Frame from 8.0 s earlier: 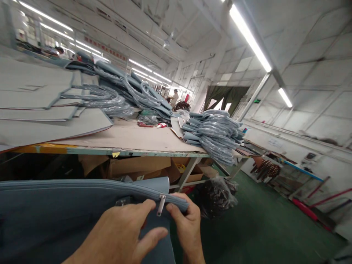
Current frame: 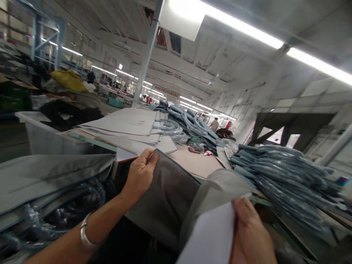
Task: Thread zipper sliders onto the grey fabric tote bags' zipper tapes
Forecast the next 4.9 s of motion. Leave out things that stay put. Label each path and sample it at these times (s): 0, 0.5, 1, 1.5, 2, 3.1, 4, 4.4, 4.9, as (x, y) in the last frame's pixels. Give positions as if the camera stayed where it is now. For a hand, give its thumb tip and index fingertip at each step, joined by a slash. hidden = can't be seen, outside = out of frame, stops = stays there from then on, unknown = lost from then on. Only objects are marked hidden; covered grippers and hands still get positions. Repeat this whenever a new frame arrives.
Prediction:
grey-blue fabric tote bag: (184, 209) (238, 217) (176, 186) (162, 207) (161, 205) (165, 186) (166, 187) (167, 186) (169, 184)

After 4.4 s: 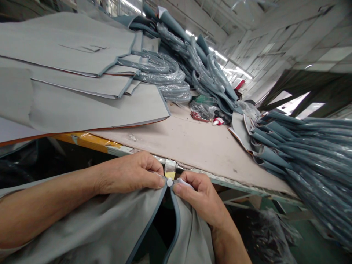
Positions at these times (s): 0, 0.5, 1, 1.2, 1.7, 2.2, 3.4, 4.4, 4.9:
grey-blue fabric tote bag: (124, 230) (129, 224) (136, 222) (138, 223) (135, 227) (136, 224) (137, 214) (135, 215) (134, 217)
left hand: (167, 184)/(153, 188) (170, 183)/(156, 188) (169, 182)/(154, 188) (169, 181)/(155, 188) (168, 182)/(153, 189) (169, 181)/(155, 187) (169, 177)/(155, 184) (169, 183)/(155, 189) (165, 187)/(156, 193)
right hand: (172, 184)/(182, 194) (173, 182)/(181, 193) (174, 180)/(180, 191) (174, 178)/(182, 191) (173, 184)/(180, 197) (174, 180)/(180, 192) (176, 175)/(179, 189) (172, 181)/(181, 193) (172, 183)/(181, 195)

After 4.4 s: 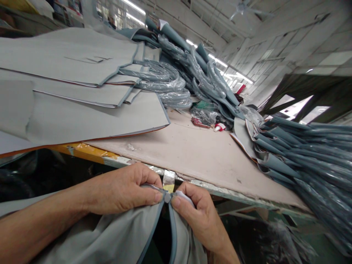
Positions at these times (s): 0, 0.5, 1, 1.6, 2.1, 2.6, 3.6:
grey-blue fabric tote bag: (129, 237) (128, 239) (129, 239) (133, 236) (138, 235) (138, 230) (130, 222)
left hand: (167, 199)/(153, 205) (163, 204)/(153, 210) (166, 200)/(152, 207) (168, 197)/(153, 204) (167, 193)/(151, 200) (165, 191)/(151, 198) (202, 105)/(199, 108)
right hand: (171, 196)/(181, 209) (171, 198)/(181, 211) (171, 198)/(180, 211) (172, 196)/(181, 208) (173, 193)/(179, 207) (173, 189)/(179, 202) (208, 116)/(210, 122)

